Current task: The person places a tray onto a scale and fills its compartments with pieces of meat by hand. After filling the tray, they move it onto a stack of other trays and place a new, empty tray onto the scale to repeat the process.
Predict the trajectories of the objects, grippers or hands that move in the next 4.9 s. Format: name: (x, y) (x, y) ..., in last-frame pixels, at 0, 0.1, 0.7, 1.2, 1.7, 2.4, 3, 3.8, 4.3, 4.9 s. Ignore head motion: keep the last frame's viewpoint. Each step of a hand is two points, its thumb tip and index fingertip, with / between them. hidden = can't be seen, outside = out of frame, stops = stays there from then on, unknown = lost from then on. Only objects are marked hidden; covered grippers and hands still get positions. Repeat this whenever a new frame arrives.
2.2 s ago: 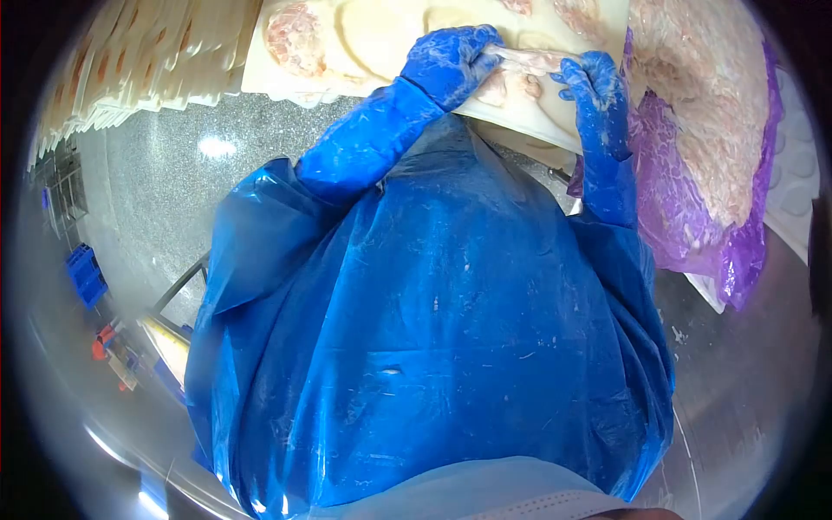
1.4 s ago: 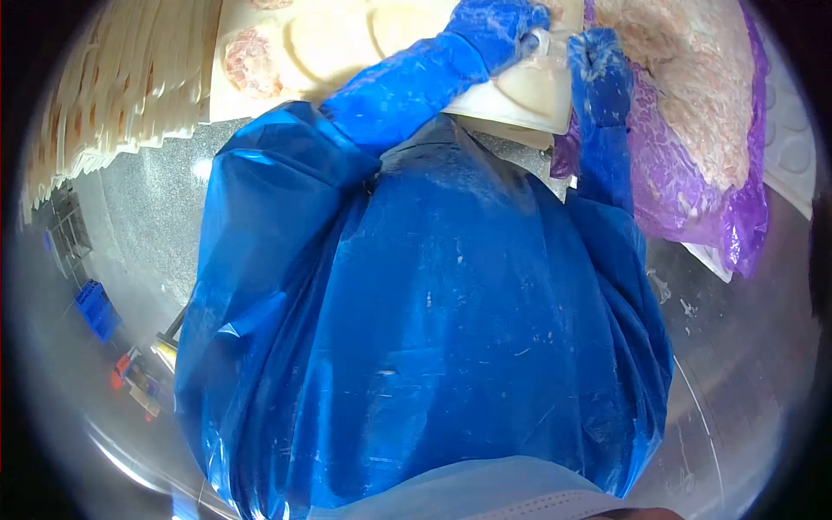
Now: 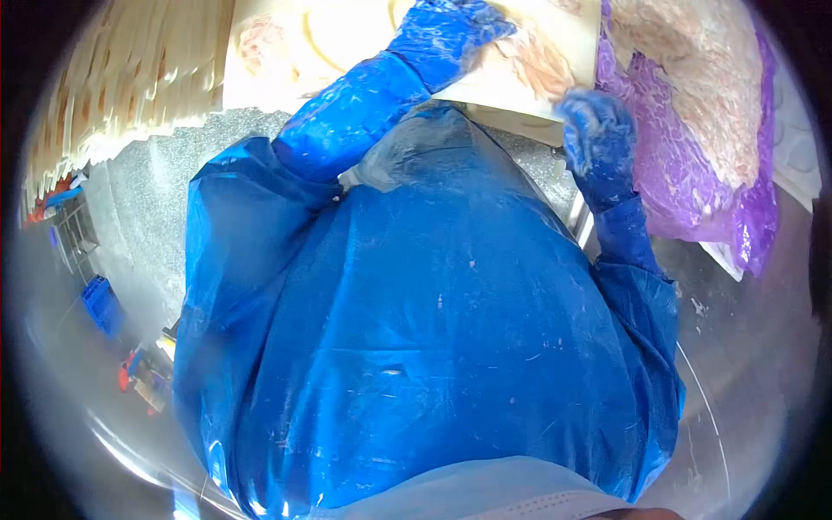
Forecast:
piece of raw meat: (536, 58) (530, 54) (502, 37) (535, 57) stops
piece of raw meat: hidden hidden hidden hidden hidden (628, 37) (615, 30) (417, 41) (444, 42) (444, 42)
left hand: (481, 39)/(508, 25) (482, 44)/(498, 19) (475, 67)/(479, 38) outside (532, 79)/(554, 27) (528, 61)/(556, 26) outside (407, 44)/(411, 4) (443, 88)/(459, 26) (443, 71)/(456, 15)
right hand: (562, 118)/(553, 97) (560, 109)/(559, 72) (478, 62)/(485, 28) outside (571, 77)/(580, 46) (648, 18)/(658, 6) outside (437, 61)/(431, 18) (605, 43)/(604, 18) (654, 28)/outside

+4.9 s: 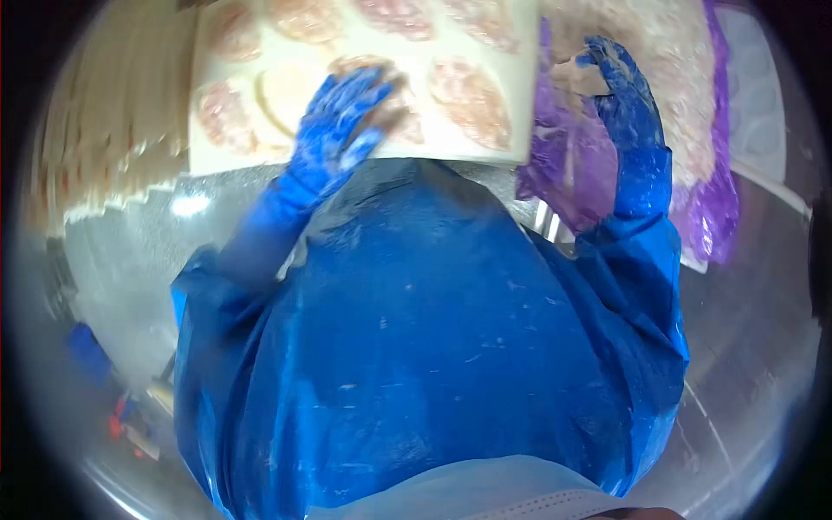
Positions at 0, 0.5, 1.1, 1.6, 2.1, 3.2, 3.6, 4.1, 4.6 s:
piece of raw meat: (581, 75) (291, 101) (285, 118) (267, 120) (287, 108) (271, 101) stops
left hand: (386, 134)/(393, 79) (263, 102)/(266, 85) (287, 122)/(279, 104) (255, 116)/(255, 91) (269, 119)/(279, 96) outside outside outside outside
right hand: (586, 63)/(566, 32) (332, 95)/(322, 59) (293, 122)/(291, 95) (297, 50)/(292, 25) (304, 89)/(292, 76) (288, 136)/(273, 94) (289, 132)/(274, 99) (293, 131)/(275, 103) (297, 114)/(287, 87)

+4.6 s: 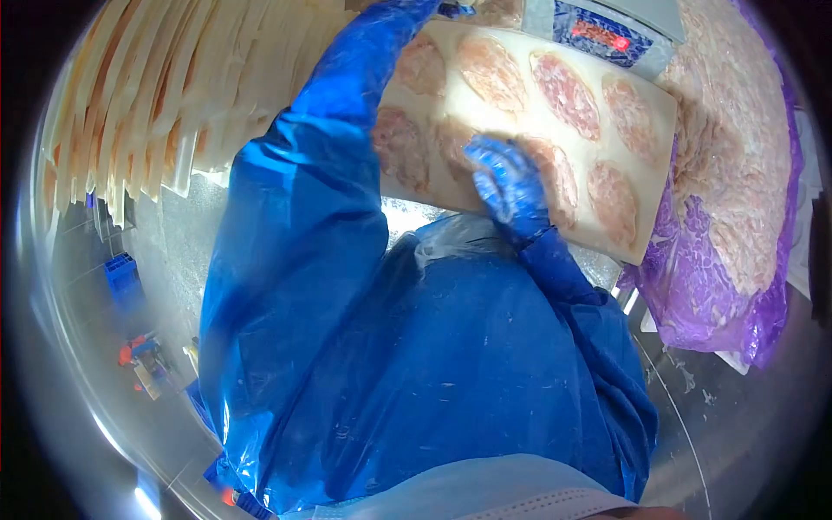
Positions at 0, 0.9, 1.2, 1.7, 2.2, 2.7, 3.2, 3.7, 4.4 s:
small strip of raw meat: hidden (432, 179) (466, 186) (475, 202) (483, 171) hidden hidden hidden hidden
left hand: outside (428, 162)/(447, 148) (444, 192)/(469, 177) (461, 207)/(473, 183) (465, 174)/(470, 154) (454, 206)/(475, 183) (461, 169)/(462, 135) (438, 150)/(407, 108) (483, 156)/(465, 112)
right hand: (480, 173)/(477, 146) (500, 214)/(491, 192) (496, 214)/(485, 192) (484, 208)/(488, 195) (499, 195)/(504, 180) (523, 199)/(533, 167) (465, 188)/(476, 144) (454, 174)/(456, 121) (577, 142)/(588, 102)

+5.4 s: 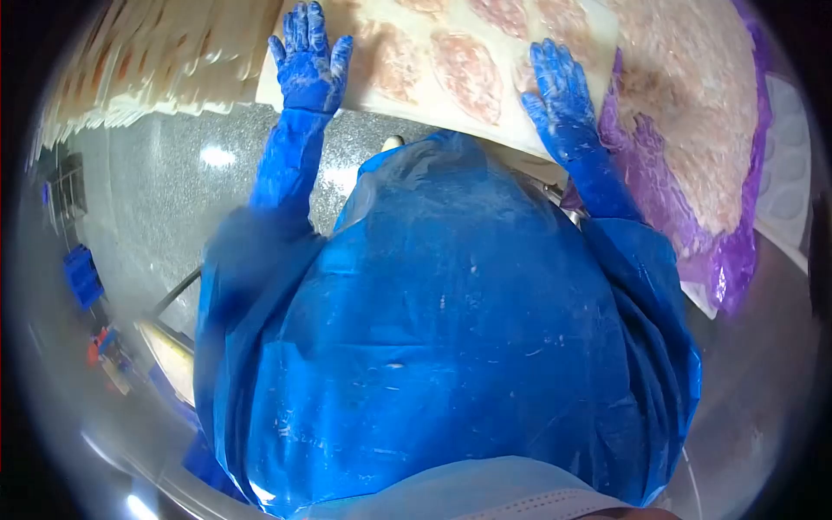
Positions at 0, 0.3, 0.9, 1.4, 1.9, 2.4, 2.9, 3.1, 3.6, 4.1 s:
piece of raw meat: (528, 78) (528, 78) (528, 78) (528, 78) (528, 78) (528, 78) (560, 104) (600, 126) hidden hidden
piece of raw meat: (468, 75) (468, 75) (468, 75) (468, 75) (468, 75) (468, 75) (475, 75) (513, 73) hidden hidden
left hand: (350, 41)/(322, 6) (414, 63)/(396, 15) (570, 74)/(562, 16) (601, 81)/(606, 31) (592, 66)/(591, 13) (336, 33)/(297, 9) (282, 38)/(271, 33) (264, 34)/(271, 22) (61, 177)/(120, 27) (119, 181)/(138, 104)
right hand: (517, 95)/(534, 47) (553, 119)/(571, 73) (608, 16)/(612, 7) (611, 12)/(614, 12) (613, 12)/(615, 14) (616, 17)/(614, 6) (662, 74)/(655, 62) (638, 89)/(634, 73) unknown

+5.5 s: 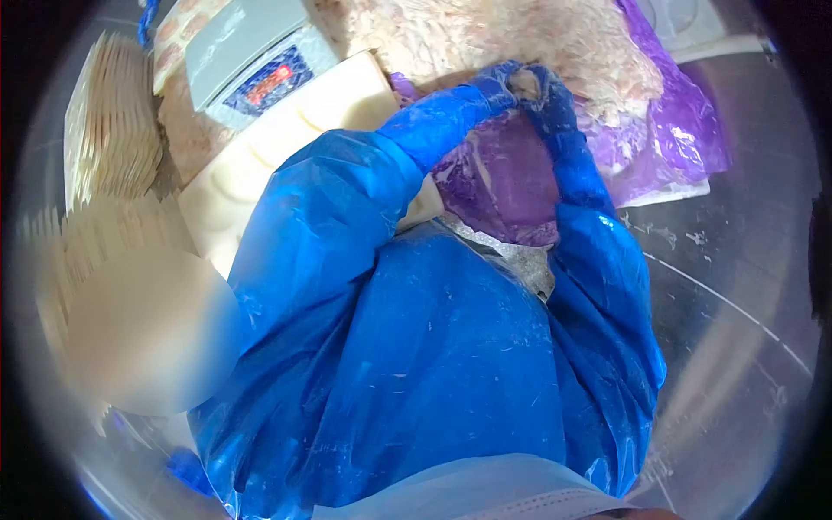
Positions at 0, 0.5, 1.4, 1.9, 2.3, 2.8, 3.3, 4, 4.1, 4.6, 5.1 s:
large handful of raw meat: (524, 84) (294, 171) (291, 215) stops
piece of raw meat: hidden hidden hidden (333, 155) (356, 106) (361, 100) stops
piece of raw meat: hidden hidden hidden hidden hidden (342, 207) (314, 161) (290, 136) stops
left hand: (517, 100)/(521, 62) (272, 216)/(269, 184) (261, 204)/(254, 197) (309, 181)/(311, 157) (311, 120)/(308, 97) (316, 216)/(313, 201) (289, 188)/(293, 160) (267, 170)/(259, 140) (239, 184)/(233, 159) (240, 235)/(230, 224) (264, 208)/(257, 190)
right hand: (516, 92)/(526, 66) (315, 206)/(297, 166) (327, 153)/(329, 136) (308, 190)/(308, 159) (355, 119)/(349, 90) (330, 207)/(325, 188) (278, 170)/(274, 160) (282, 172)/(263, 137) (278, 168)/(256, 135) (264, 199)/(253, 183) (270, 214)/(264, 188)

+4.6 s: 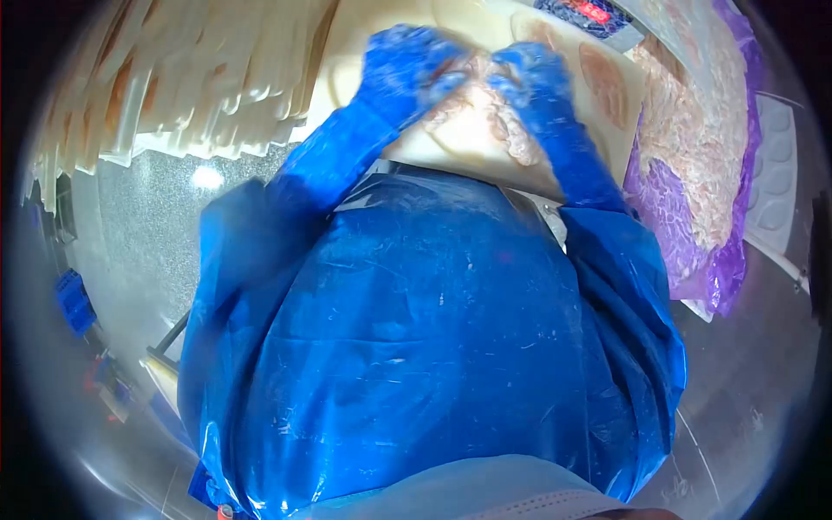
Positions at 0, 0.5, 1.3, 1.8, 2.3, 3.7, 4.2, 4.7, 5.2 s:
piece of raw meat: (474, 68) (493, 69) (565, 146) (599, 174) (618, 157) (595, 148) stops
piece of raw meat: hidden hidden hidden hidden hidden hidden (444, 48) (457, 32) (473, 32)
left hand: (458, 79)/(456, 58) (505, 83)/(509, 62) (567, 144)/(584, 137) (612, 195)/(615, 169) (626, 173)/(634, 161) (504, 9)/(514, 0) (443, 54)/(446, 34) (455, 7)/(461, 1) (436, 25)/(457, 0)
right hand: (498, 75)/(501, 51) (506, 95)/(520, 69) (596, 161)/(610, 147) (605, 181)/(616, 163) (628, 171)/(645, 139) (522, 55)/(543, 24) (452, 56)/(452, 31) (478, 42)/(483, 27) (484, 77)/(478, 51)

